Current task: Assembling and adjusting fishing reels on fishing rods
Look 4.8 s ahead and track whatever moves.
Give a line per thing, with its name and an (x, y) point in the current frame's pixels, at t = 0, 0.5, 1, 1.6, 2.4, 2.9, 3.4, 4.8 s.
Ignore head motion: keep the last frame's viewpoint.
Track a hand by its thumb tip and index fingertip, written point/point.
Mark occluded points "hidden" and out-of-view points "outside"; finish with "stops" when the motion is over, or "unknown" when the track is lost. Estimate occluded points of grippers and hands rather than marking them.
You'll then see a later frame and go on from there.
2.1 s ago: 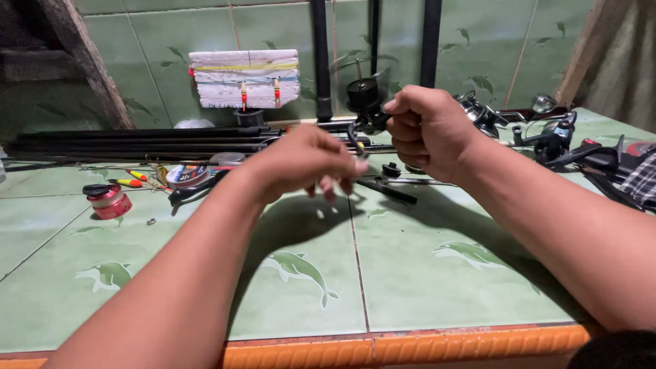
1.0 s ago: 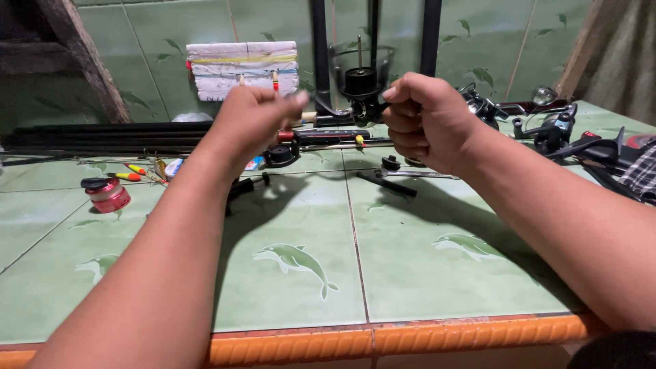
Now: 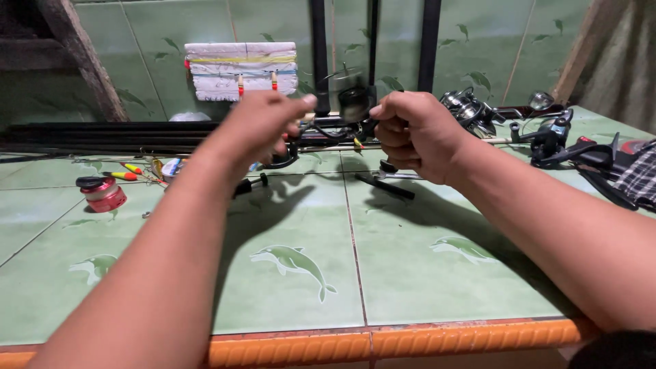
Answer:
left hand: (309, 107)/(302, 117) (325, 112)/(318, 134) (338, 121)/(342, 146) (301, 113)/(296, 125) (346, 137)/(350, 140) (300, 107)/(307, 115) (303, 112)/(298, 121) (327, 133)/(322, 142)
right hand: (381, 113)/(409, 121) (379, 111)/(408, 118) (385, 99)/(417, 111) (389, 99)/(423, 112) (388, 100)/(417, 113) (381, 111)/(411, 120) (383, 108)/(413, 116) (383, 135)/(407, 144)

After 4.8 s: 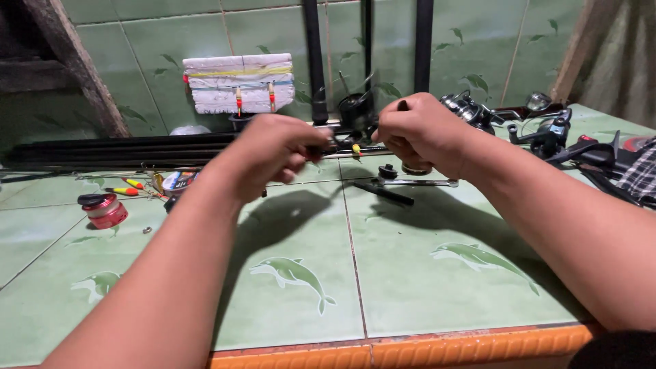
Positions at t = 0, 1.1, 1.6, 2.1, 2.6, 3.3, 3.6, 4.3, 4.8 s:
black spinning reel body with crank handle: (357, 117) (358, 88) (352, 88) (346, 91) (344, 81) (344, 110) (347, 88) (344, 121) (349, 130)
left hand: (327, 137)/(321, 147) (331, 161)/(329, 167) (325, 159)/(325, 163) (319, 164)/(316, 168) (330, 162)/(326, 164) (295, 153)/(291, 154) (335, 174)/(332, 176) (294, 153)/(289, 151) (307, 156)/(305, 158)
right hand: (382, 138)/(406, 146) (382, 127)/(407, 137) (382, 132)/(410, 140) (371, 141)/(402, 147) (369, 143)/(399, 150) (374, 153)/(404, 157) (370, 145)/(397, 153) (368, 170)/(403, 172) (373, 160)/(404, 160)

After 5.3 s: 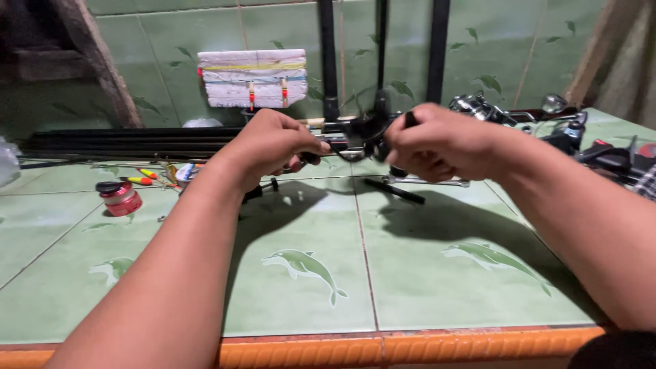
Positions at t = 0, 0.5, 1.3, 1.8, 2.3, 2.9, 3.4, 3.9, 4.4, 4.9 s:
black spinning reel body with crank handle: (369, 129) (369, 111) (375, 110) (377, 91) (378, 111) (379, 82) (376, 105) (367, 107) (377, 99) (388, 96)
left hand: (316, 151)/(313, 155) (320, 159)/(319, 161) (316, 144)/(315, 146) (341, 158)/(337, 163) (344, 150)/(341, 151) (342, 150)/(340, 149) (352, 162)/(347, 162) (259, 84)/(268, 102) (335, 108)/(343, 137) (360, 128)/(347, 146)
right hand: (397, 159)/(422, 162) (405, 147)/(422, 151) (408, 144)/(428, 147) (407, 115)/(435, 120) (391, 145)/(409, 154) (392, 134)/(419, 141) (393, 145)/(414, 152) stops

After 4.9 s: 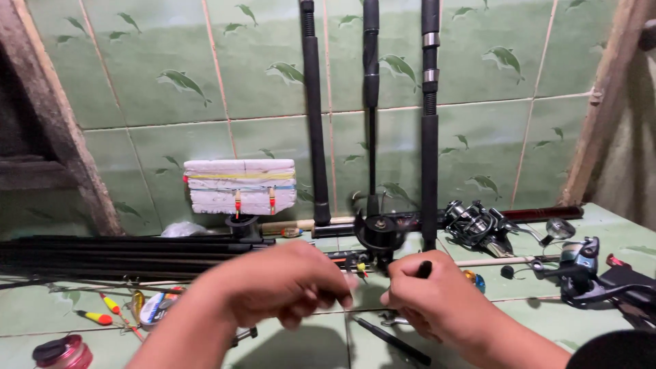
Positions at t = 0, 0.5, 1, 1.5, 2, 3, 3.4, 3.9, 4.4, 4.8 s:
black spinning reel body with crank handle: (381, 239) (385, 232) (345, 273) (360, 259) (357, 245) (347, 270) (349, 275) stops
left hand: (350, 283)/(335, 309) (273, 224)/(295, 254) (283, 213)/(312, 243) (320, 237)/(333, 257) (337, 294)/(331, 307) (319, 312)/(304, 317) (332, 307)/(304, 316) (335, 312)/(315, 314) (334, 317)/(316, 312) (333, 317)/(317, 315)
right hand: (388, 293)/(418, 310) (409, 288)/(444, 290) (381, 333)/(410, 336) (362, 316)/(395, 325) (378, 298)/(401, 314) (358, 336)/(349, 322) (370, 352)/(351, 317) (366, 297)/(362, 305) (401, 265)/(409, 193) (413, 269)/(388, 238)

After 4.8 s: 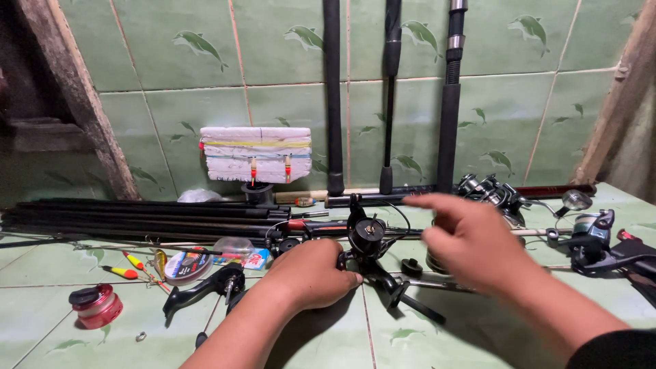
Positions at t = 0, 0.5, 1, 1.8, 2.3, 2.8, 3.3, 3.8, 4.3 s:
black and silver reel spool: (438, 262) (438, 262) (443, 249) (454, 249) (472, 183) (433, 196) (426, 207) (478, 218) hidden
left hand: (353, 280)/(335, 279) (361, 269)/(355, 229) (382, 266)/(361, 230) (383, 266)/(362, 229) (384, 262)/(355, 231) (384, 259)/(365, 225) (383, 261)/(389, 224) (376, 263)/(377, 241) (377, 268)/(378, 252)
right hand: (434, 235)/(409, 206) (447, 253)/(442, 219) (451, 263)/(436, 234) (472, 262)/(440, 240) (466, 203)/(465, 186) (451, 193)/(439, 172) (444, 198)/(425, 182) (466, 234)/(467, 211) (457, 250)/(444, 248)

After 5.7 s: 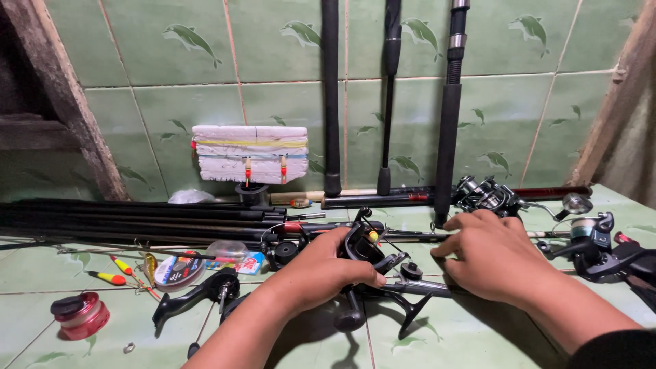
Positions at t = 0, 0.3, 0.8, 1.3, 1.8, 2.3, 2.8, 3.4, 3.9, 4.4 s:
black spinning reel body with crank handle: (363, 252) (365, 253) (372, 260) (372, 260) (371, 258) (374, 259) (379, 261) (377, 262) (377, 262) (378, 272)
left hand: (373, 277)/(373, 261) (375, 278)/(374, 261) (377, 285)/(386, 262) (377, 284)/(380, 267) (384, 290)/(381, 262) (387, 292)/(383, 265) (390, 291)/(383, 269) (386, 294)/(381, 271) (382, 295)/(380, 268) (381, 309)/(381, 276)
right hand: (454, 263)/(439, 257) (441, 227)/(437, 223) (408, 245)/(400, 235) (408, 248)/(401, 238) (402, 248)/(397, 234) (400, 247)/(402, 238) (399, 241)/(404, 238) (400, 249)/(401, 233) (397, 256)/(398, 243) (428, 230)/(426, 218)

